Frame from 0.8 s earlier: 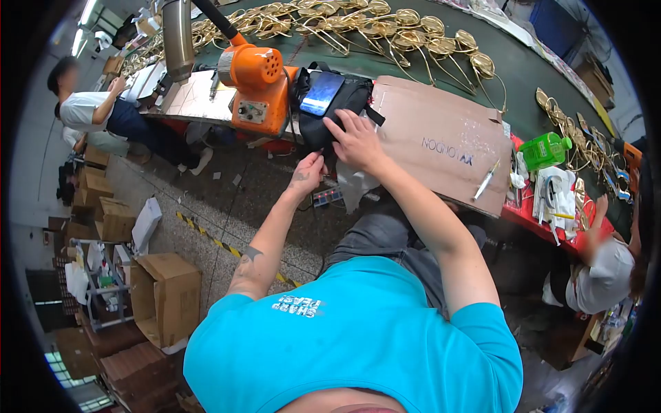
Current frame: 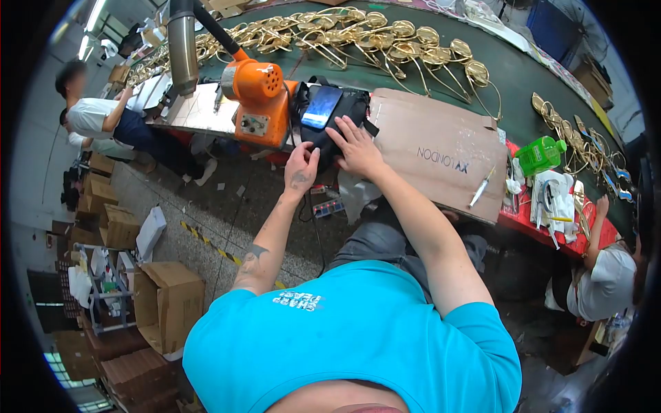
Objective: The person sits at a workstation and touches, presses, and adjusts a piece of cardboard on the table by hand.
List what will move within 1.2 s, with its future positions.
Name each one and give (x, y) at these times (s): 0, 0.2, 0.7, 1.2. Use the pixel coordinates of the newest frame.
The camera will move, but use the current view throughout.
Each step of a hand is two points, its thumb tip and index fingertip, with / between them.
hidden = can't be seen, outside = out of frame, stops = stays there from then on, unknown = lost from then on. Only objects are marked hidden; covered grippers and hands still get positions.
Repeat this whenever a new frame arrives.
left hand: (317, 152)/(315, 152) (312, 162)/(312, 159) (281, 111)/(281, 108) (319, 122)/(302, 113)
right hand: (339, 157)/(331, 128) (338, 157)/(331, 128) (400, 202)/(401, 183) (406, 244)/(407, 235)

